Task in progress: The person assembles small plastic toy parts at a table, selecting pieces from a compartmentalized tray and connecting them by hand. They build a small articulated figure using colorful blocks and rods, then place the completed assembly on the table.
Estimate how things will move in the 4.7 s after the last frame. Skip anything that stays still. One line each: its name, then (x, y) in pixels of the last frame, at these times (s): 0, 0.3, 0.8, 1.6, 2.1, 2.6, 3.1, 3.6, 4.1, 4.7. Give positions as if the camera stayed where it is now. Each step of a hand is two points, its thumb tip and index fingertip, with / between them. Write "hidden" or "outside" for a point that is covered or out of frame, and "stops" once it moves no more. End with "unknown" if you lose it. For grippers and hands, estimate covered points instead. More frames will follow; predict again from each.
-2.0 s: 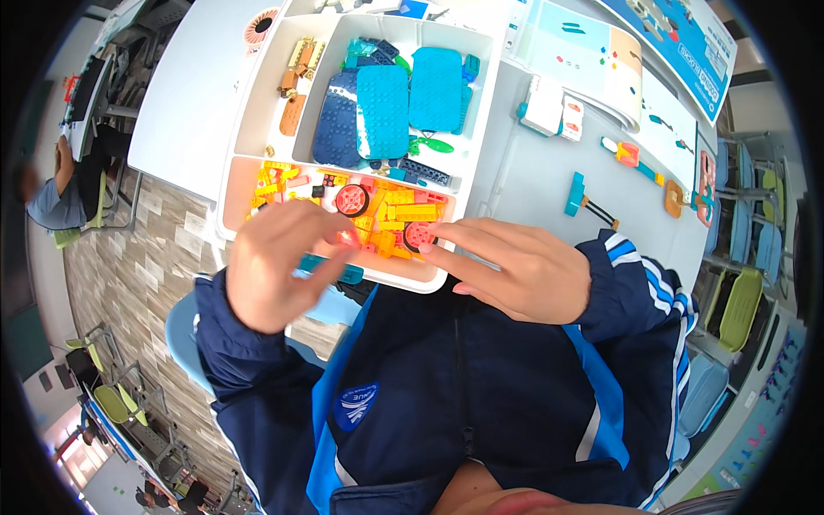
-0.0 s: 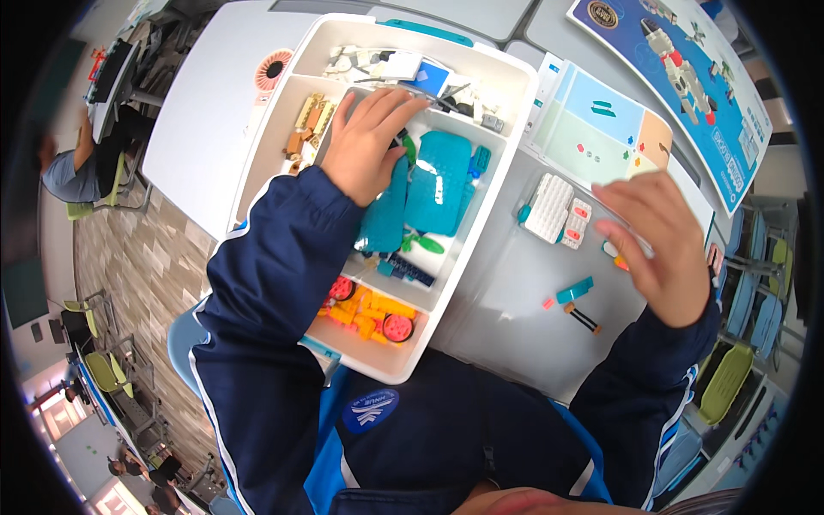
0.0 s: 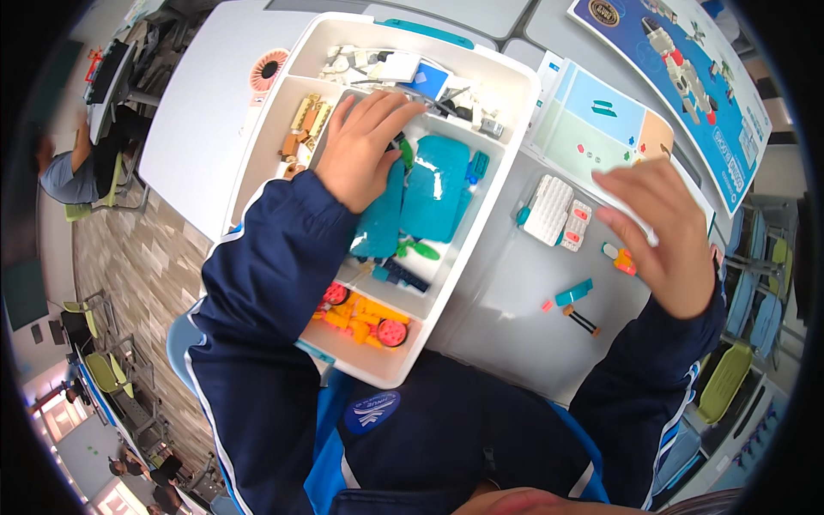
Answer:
blue and white card: (426, 80) (426, 80) (426, 80) (410, 76) (406, 77) (412, 82) (410, 80) (409, 78) (407, 76) (430, 95)
folded white paper square: (398, 67) (398, 67) (398, 67) (398, 67) (398, 67) (385, 89) (426, 118) (455, 137) stops
left hand: (390, 151)/(422, 108) (370, 163)/(413, 126) (367, 167)/(413, 133) (354, 175)/(413, 139) (356, 174)/(410, 137) (367, 172)/(416, 137) (375, 172)/(421, 131) stops
right hand: (608, 219)/(606, 181) (535, 111)/(521, 97) (461, 89)/(444, 83) (484, 120)/(479, 125) (457, 111)/(443, 110) (462, 118)/(427, 111) (390, 88)/(387, 89) (363, 66)/(357, 61) (381, 15)/(375, 20) (415, 80)/(403, 79)

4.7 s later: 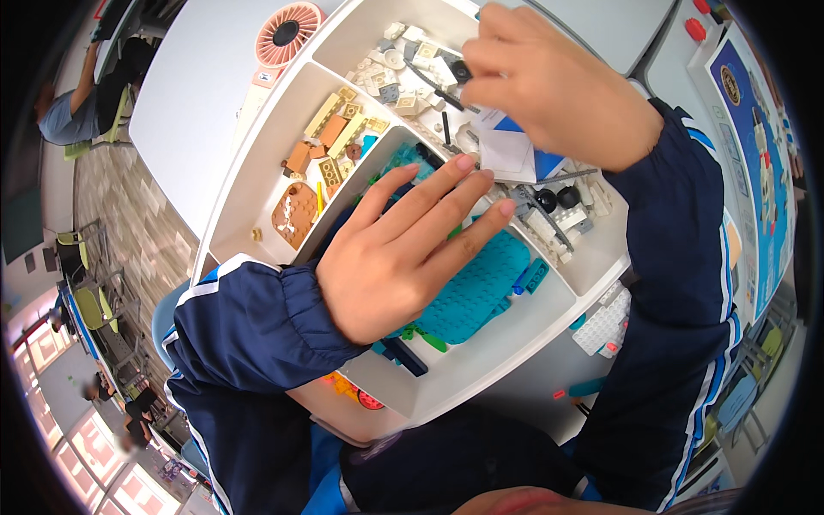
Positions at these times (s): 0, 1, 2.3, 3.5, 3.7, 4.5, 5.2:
blue and white card: (530, 145) (569, 72) hidden hidden hidden (589, 196) (589, 196)
left hand: (426, 242)/(500, 201) (414, 235)/(500, 205) (419, 235)/(502, 204) (422, 236)/(504, 204) (422, 234)/(505, 202) (417, 232)/(512, 201) (479, 135)/(559, 175)
right hand: (511, 109)/(495, 102) (618, 219)/(618, 202) (550, 162)/(544, 151) (522, 154)/(503, 134) (522, 157)/(521, 139) (525, 154)/(524, 138) (625, 175)/(565, 155)

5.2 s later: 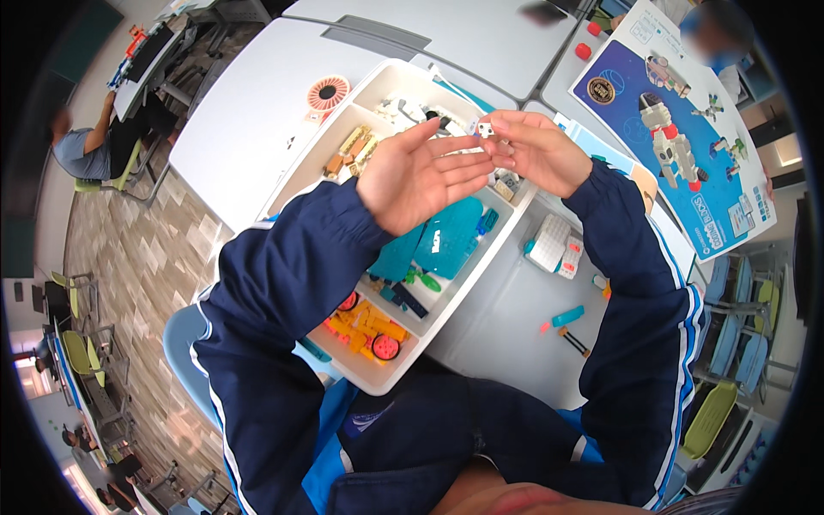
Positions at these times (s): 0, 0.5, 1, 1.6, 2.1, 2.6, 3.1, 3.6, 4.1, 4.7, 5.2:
white round eye tile: (487, 133) (467, 133) (484, 151) (610, 347) (607, 378) (584, 375) (563, 372) (542, 348) (534, 338) stops
white round eye tile: (484, 126) (485, 125) (560, 168) (615, 343) (611, 376) (594, 372) (590, 376) (561, 363) (542, 343) stops
left hand: (433, 119)/(478, 142) (453, 107)/(470, 116) (473, 127)/(503, 134) (456, 99)/(450, 100) (540, 405)/(557, 394) (573, 377)/(588, 373) (551, 373)/(566, 365) (532, 351)/(540, 341) (525, 340)/(533, 329) (526, 346)/(529, 341) (523, 344)/(528, 333)
right hand: (498, 119)/(474, 124) (485, 120)/(465, 119) (572, 163)/(534, 144) (631, 341)/(611, 313) (615, 375)/(606, 350) (595, 367)/(591, 347) (586, 371)/(583, 358) (559, 364)/(560, 357) (544, 342)/(544, 336) (537, 346)/(541, 337) (534, 347)/(540, 335)

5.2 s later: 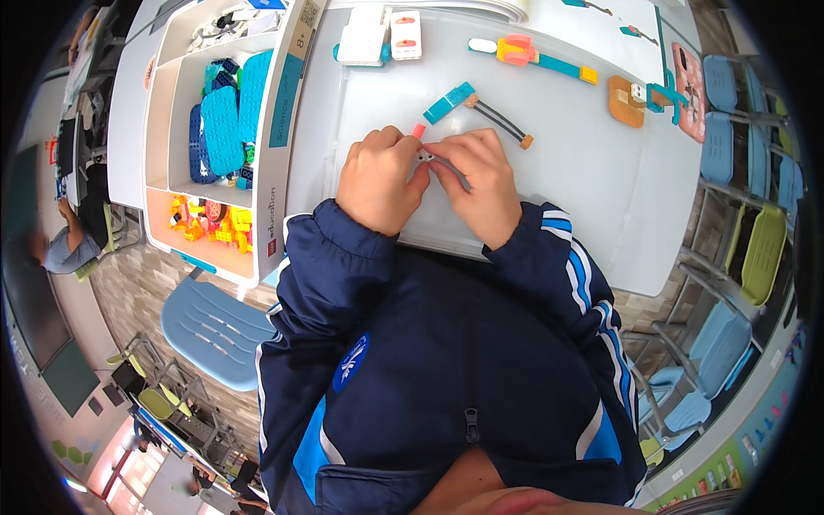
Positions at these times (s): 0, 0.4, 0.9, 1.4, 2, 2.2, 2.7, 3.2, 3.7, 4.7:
left hand: (420, 168)/(419, 152) (409, 193)/(403, 151) (127, 225)/(124, 216) (186, 105)/(191, 93) (176, 79)/(179, 69) (177, 79)/(174, 69) (175, 73)/(169, 67) (163, 77)/(160, 71) (169, 77)/(166, 71) (152, 85)/(151, 77)
right hand: (437, 166)/(428, 147) (442, 170)/(434, 145) (503, 176)/(496, 169) (528, 173)/(524, 166) (185, 55)/(175, 46) (188, 57)/(180, 58) (199, 82)/(194, 82) (191, 72)/(186, 75) (198, 57)/(196, 51) unknown

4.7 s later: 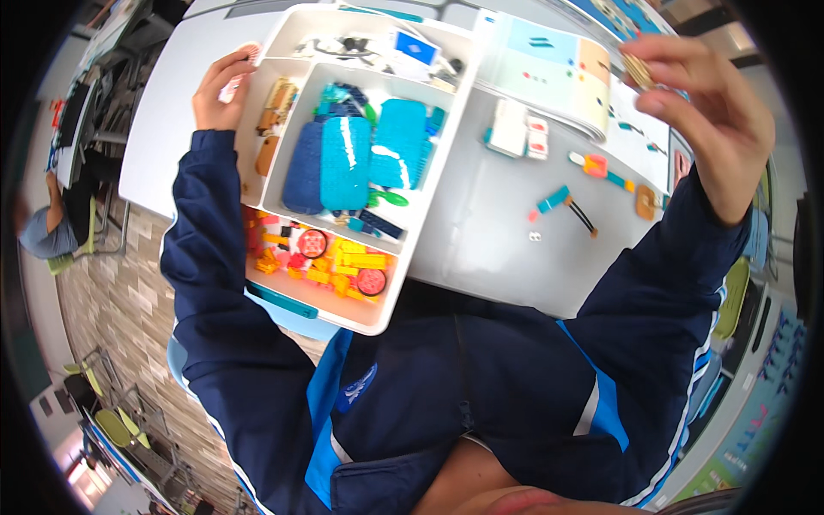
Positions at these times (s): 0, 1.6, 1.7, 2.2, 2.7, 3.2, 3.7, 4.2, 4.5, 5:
small tan square brick: (637, 71) hidden hidden (567, 243) stops
small dark blue brick: hidden hidden hidden hidden hidden hidden (532, 275) (610, 298) (585, 263) (584, 257)
left hand: (244, 74)/(249, 64) (305, 254)/(309, 238) (295, 232)/(300, 215) (339, 85)/(337, 83) (328, 88)/(327, 85) (316, 89)/(317, 85) (480, 264)/(479, 249) (557, 288)/(560, 280) (540, 253)/(544, 243) (536, 251)/(553, 238)
right hand: (649, 101)/(648, 74) (545, 282)/(541, 275) (540, 279)/(535, 272) (496, 286)/(485, 277) (509, 285)/(502, 273) (531, 287)/(528, 277) (539, 301)/(559, 268) (584, 293)/(600, 280) (571, 263)/(578, 253) (566, 264)/(573, 247)

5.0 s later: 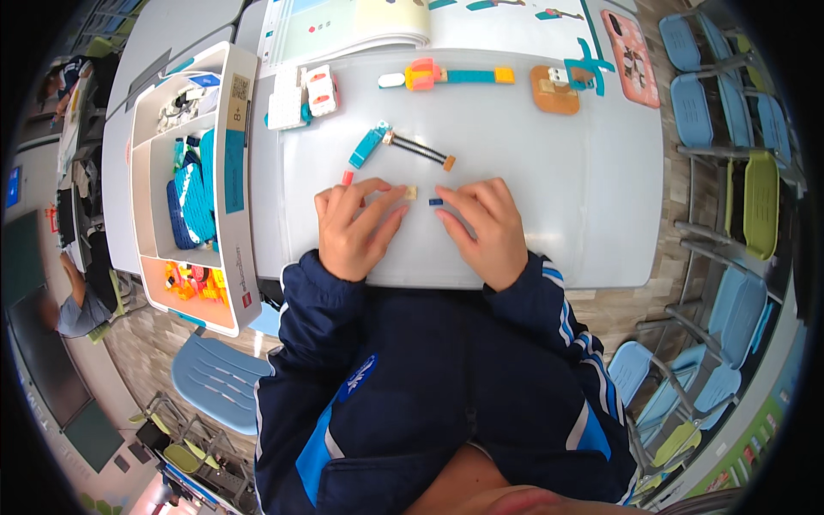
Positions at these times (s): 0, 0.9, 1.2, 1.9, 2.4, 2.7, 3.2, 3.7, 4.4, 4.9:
small tan square brick: (411, 193) (411, 193) (411, 193) (411, 193) (411, 193) (411, 193) (411, 193) (411, 193) (411, 193) (400, 178)
small dark blue brick: (435, 202) (435, 202) (435, 202) (435, 202) (435, 202) (435, 202) (435, 202) (435, 202) (429, 141) (428, 138)
long teal brick assembly: (368, 145) (368, 145) (368, 145) (368, 145) (375, 139) (383, 159) (419, 225) (426, 196) stops
black twin rods with brown ends: (418, 149) (418, 149) (418, 149) (418, 149) (419, 147) (475, 133) (489, 130) (451, 150) stops
left hand: (396, 212)/(401, 191) (405, 27)/(417, 4) (387, 29)/(397, 15) (392, 21)/outside (374, 152)/(362, 133) (381, 179)/(371, 162) (429, 241)/(415, 219) (410, 220)/(383, 188) (388, 146)/(386, 127) (373, 149)/(367, 121)
right hand: (445, 215)/(442, 192) (450, 213)/(449, 193) (451, 210)/(449, 189) (456, 214)/(457, 186) (420, 194)/(422, 156) (472, 174)/(485, 139) (494, 174)/(504, 129) (475, 194)/(472, 154) (443, 140)/(438, 128) (412, 175)/(410, 162)

